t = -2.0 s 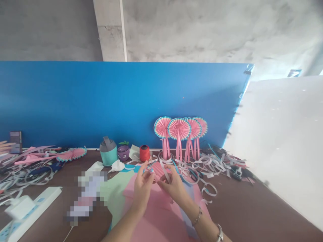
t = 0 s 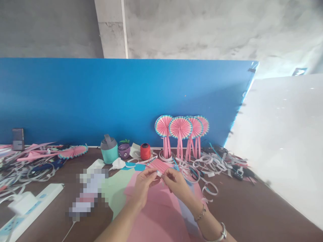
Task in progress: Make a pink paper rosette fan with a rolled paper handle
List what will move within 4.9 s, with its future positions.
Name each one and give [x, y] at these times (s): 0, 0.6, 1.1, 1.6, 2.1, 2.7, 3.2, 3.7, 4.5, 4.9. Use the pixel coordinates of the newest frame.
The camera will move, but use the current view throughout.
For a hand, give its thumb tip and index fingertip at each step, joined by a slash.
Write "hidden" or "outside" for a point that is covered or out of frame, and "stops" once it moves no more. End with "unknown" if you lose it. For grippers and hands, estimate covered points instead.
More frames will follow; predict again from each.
white double-sided tape strip: [159, 173] [159, 174] [158, 174] [157, 172] [157, 172] [155, 166] [158, 167] [159, 170] [153, 182] [152, 177]
left hand: [158, 172]/[158, 171] [159, 173]/[158, 173] [159, 172]/[158, 172] [155, 171]/[155, 170] [155, 172]/[155, 171] [143, 164]/[142, 162] [147, 167]/[147, 165] [152, 172]/[152, 171] [150, 176]/[149, 176] [145, 171]/[141, 170]
right hand: [163, 175]/[166, 181] [160, 175]/[168, 181] [161, 175]/[166, 182] [162, 176]/[161, 178] [164, 175]/[164, 178] [169, 172]/[168, 177] [171, 170]/[170, 175] [172, 171]/[171, 175] [159, 179]/[161, 178] [162, 176]/[164, 175]

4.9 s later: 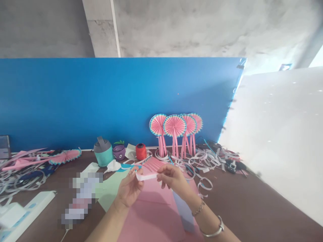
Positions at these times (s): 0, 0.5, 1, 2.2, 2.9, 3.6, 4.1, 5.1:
pink rolled paper handle: hidden hidden hidden [159, 190] [149, 178] [147, 179] [148, 179] [144, 203]
white double-sided tape strip: [147, 177] [146, 172] [147, 174] [158, 188] [149, 178] [146, 178] [149, 177] [138, 213]
left hand: [140, 172]/[135, 171] [136, 168]/[133, 165] [136, 168]/[133, 164] [148, 169]/[148, 171] [147, 166]/[150, 173] [136, 163]/[141, 162] [144, 166]/[146, 165] [160, 183]/[161, 198]
right hand: [157, 175]/[159, 174] [158, 174]/[160, 173] [159, 178]/[159, 179] [155, 177]/[152, 182] [151, 186]/[154, 195] [158, 193]/[150, 191] [158, 177]/[155, 177] [161, 177]/[162, 182]

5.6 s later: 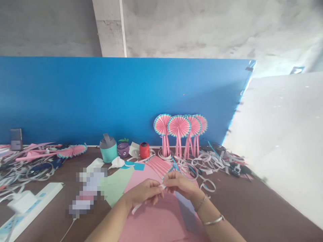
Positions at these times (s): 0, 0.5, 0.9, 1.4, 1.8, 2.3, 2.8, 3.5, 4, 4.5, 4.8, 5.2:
pink rolled paper handle: [148, 198] [158, 174] [153, 169] [155, 167] [156, 166] [156, 165] [155, 164] [160, 174] [177, 156] [149, 206] [144, 191] [142, 183]
white double-sided tape strip: [143, 202] [158, 173] hidden hidden hidden hidden hidden [157, 175] hidden hidden hidden hidden
left hand: [165, 188]/[163, 200] [158, 176]/[159, 182] [157, 176]/[156, 183] [158, 174]/[157, 183] [157, 175]/[156, 183] [158, 175]/[156, 183] [157, 175]/[155, 182] [154, 179]/[151, 183] [122, 162]/[120, 166] [163, 184]/[166, 190] [151, 171]/[156, 171] [144, 166]/[147, 164]
right hand: [163, 185]/[164, 187] [162, 171]/[164, 176] [160, 175]/[160, 180] [160, 175]/[160, 180] [160, 175]/[159, 180] [161, 175]/[159, 181] [160, 176]/[158, 180] [163, 172]/[164, 176] [189, 162]/[190, 165] [164, 180]/[164, 185] [161, 169]/[164, 166] [167, 169]/[165, 169]

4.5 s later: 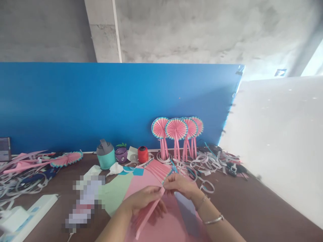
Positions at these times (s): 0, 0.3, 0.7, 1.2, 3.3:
pleated pink paper fan with blue edge: [158, 170] [156, 167] [156, 169] [153, 179] [164, 184]
pink rolled paper handle: [150, 212] [144, 197] [142, 189] [147, 193] [151, 187]
left hand: [163, 189]/[166, 195] [150, 176]/[155, 176] [143, 171]/[146, 169] [145, 170]/[151, 167] [147, 167]/[152, 163]
right hand: [163, 185]/[164, 190] [160, 173]/[163, 169] [166, 173]/[164, 172] [153, 179]/[157, 182] [162, 176]/[162, 172]

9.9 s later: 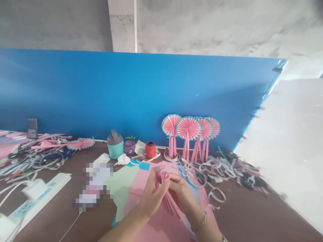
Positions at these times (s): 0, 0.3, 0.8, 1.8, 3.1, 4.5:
pleated pink paper fan with blue edge: [169, 196] [169, 197] [170, 197] [167, 199] [156, 183] [152, 181]
pink rolled paper handle: hidden hidden hidden [164, 198] [155, 183] [148, 176]
left hand: [167, 177]/[166, 176] [167, 178]/[167, 175] [165, 176]/[167, 177] [162, 173]/[165, 176] [151, 161]/[152, 162] [144, 158]/[146, 158]
right hand: [163, 182]/[165, 184] [163, 183]/[164, 183] [163, 180]/[162, 182] [160, 178]/[163, 182] [160, 189]/[165, 194] [159, 193]/[155, 170]

